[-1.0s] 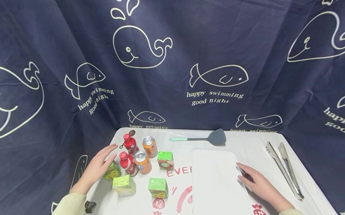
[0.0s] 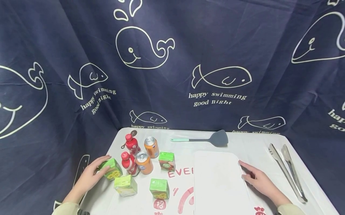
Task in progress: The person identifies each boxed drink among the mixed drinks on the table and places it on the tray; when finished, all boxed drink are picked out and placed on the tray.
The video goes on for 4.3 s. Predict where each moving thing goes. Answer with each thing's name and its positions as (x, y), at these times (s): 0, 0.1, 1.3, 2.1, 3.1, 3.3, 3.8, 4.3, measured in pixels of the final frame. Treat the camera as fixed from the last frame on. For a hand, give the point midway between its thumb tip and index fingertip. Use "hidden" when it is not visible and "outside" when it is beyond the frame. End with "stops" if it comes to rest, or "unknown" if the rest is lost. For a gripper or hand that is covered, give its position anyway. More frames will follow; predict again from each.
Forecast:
green lemon tea carton: (112, 170) (112, 169) (113, 170) (112, 170) (110, 160) (109, 158) (110, 157) (123, 154)
left hand: (113, 163) (112, 164) (109, 168) (109, 168) (105, 157) (103, 155) (104, 154) (115, 150)

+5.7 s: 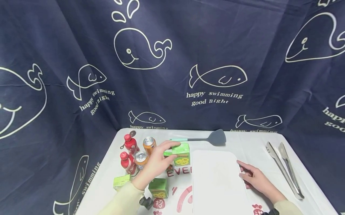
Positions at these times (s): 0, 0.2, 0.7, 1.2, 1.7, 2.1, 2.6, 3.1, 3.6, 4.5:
green lemon tea carton: (181, 155) (185, 156) (193, 158) (202, 159) (209, 160) (218, 161) (225, 162) stops
left hand: (182, 150) (187, 152) (194, 153) (204, 155) (211, 156) (219, 157) (226, 158) (227, 157) (227, 157) (221, 160)

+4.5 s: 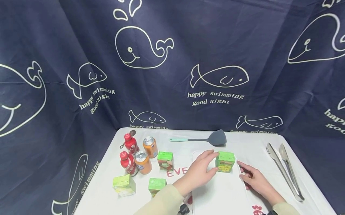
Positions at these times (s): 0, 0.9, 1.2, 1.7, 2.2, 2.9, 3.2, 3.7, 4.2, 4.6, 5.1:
pale yellow-green drink carton: (125, 185) (125, 185) (125, 185) (125, 185) (125, 185) (126, 184) (127, 184) (127, 185) (126, 184) (128, 180) (134, 169)
left hand: (221, 161) (185, 163) (175, 168) (156, 173) (138, 177) (125, 182) (124, 183) (123, 183) (122, 182) (123, 178) (128, 168)

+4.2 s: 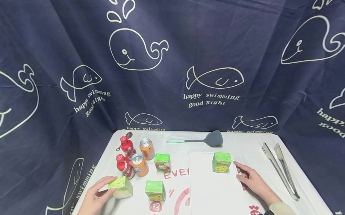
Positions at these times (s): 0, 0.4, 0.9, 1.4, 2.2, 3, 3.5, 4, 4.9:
pale yellow-green drink carton: (121, 188) (122, 184) (127, 173) (140, 163) (168, 155) (188, 157) (195, 159) (199, 161) (199, 160)
left hand: (118, 185) (119, 181) (124, 170) (137, 158) (168, 150) (190, 151) (198, 153) (202, 155) (202, 155)

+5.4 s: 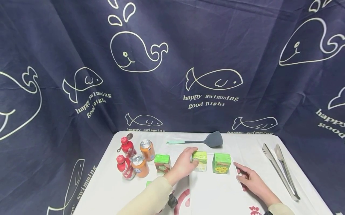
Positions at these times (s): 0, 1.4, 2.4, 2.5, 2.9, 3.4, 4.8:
green lemon tea carton: (149, 184) (149, 184) (156, 187) (156, 187) (155, 188) (156, 188) (171, 185)
left hand: (200, 155) (171, 183) (154, 189) (153, 189) (153, 189) (153, 189) (170, 183)

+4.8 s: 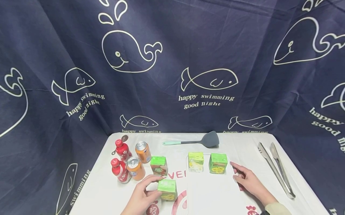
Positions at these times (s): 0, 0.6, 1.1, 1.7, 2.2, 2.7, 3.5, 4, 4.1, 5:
green lemon tea carton: (168, 190) (187, 185) (202, 185) (219, 185) (226, 186) stops
left hand: (166, 186) (185, 182) (202, 181) (219, 181) (225, 182) (226, 182) (220, 181) (204, 179) (199, 177) (169, 162)

